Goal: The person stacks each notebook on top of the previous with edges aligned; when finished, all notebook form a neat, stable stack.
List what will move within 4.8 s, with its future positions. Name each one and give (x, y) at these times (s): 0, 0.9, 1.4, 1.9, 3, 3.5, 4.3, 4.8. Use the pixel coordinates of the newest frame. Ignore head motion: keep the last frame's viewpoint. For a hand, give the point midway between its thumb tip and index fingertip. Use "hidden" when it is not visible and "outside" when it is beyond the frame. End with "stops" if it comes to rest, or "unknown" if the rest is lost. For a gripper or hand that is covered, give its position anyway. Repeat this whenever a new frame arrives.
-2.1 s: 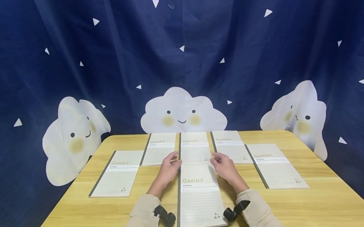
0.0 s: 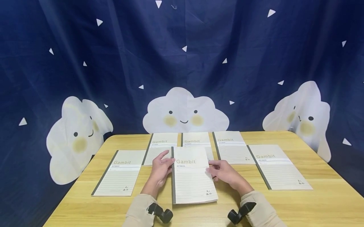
white Gambit notebook: (193, 173) (194, 167) (196, 161) (197, 160) (199, 151) (198, 149) stops
left hand: (171, 156) (176, 158) (177, 160) (179, 162) (182, 156) (182, 155) stops
right hand: (206, 167) (209, 165) (210, 161) (210, 162) (212, 154) (210, 151) stops

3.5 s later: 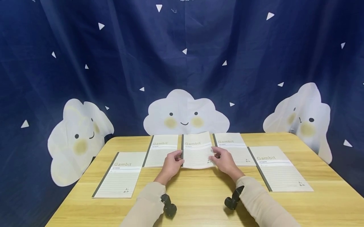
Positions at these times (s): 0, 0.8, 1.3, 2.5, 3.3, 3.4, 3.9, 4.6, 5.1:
left hand: (182, 156) (183, 155) (183, 155) (183, 156) (180, 153) (176, 152) (153, 151) (117, 162) (111, 164)
right hand: (210, 153) (210, 152) (210, 152) (210, 153) (206, 147) (202, 148) (181, 158) (153, 169) (136, 169)

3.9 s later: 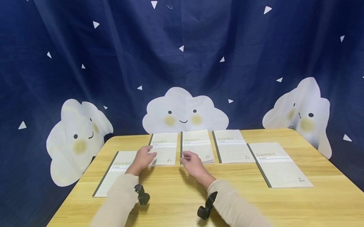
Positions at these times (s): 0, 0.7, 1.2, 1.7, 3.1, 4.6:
white Gambit notebook: (120, 172) (120, 172) (122, 172) (122, 172) (122, 173) (128, 168)
left hand: (152, 149) (116, 161) (111, 163) (110, 163) (105, 167) (111, 167)
right hand: (180, 157) (152, 168) (135, 168) (131, 167) (134, 169) (141, 169)

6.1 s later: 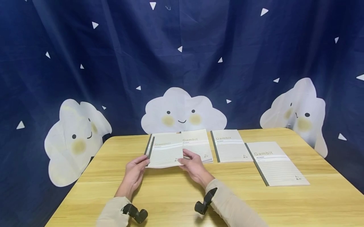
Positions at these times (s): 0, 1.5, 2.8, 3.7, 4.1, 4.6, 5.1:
white Gambit notebook: (166, 149) (195, 145) stops
left hand: (147, 159) (181, 154) (182, 155) (182, 157) (183, 159) (183, 156) (200, 152)
right hand: (179, 155) (209, 149) (210, 157) (210, 158) (208, 156) (213, 149) (227, 148)

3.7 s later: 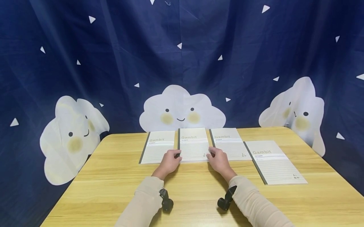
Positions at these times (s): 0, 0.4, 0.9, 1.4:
left hand: (181, 155) (181, 158) (182, 155) (199, 151)
right hand: (209, 156) (207, 155) (212, 148) (226, 147)

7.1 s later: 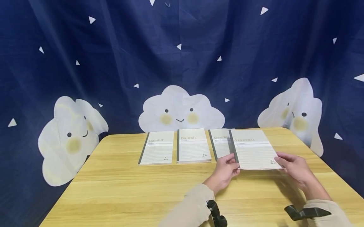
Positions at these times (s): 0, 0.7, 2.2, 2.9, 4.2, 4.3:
white Gambit notebook: (255, 148) (230, 143) (194, 142) stops
left hand: (238, 160) (211, 154) (177, 152) (176, 153) (177, 156) (177, 156)
right hand: (271, 157) (249, 153) (211, 147) (209, 151) stops

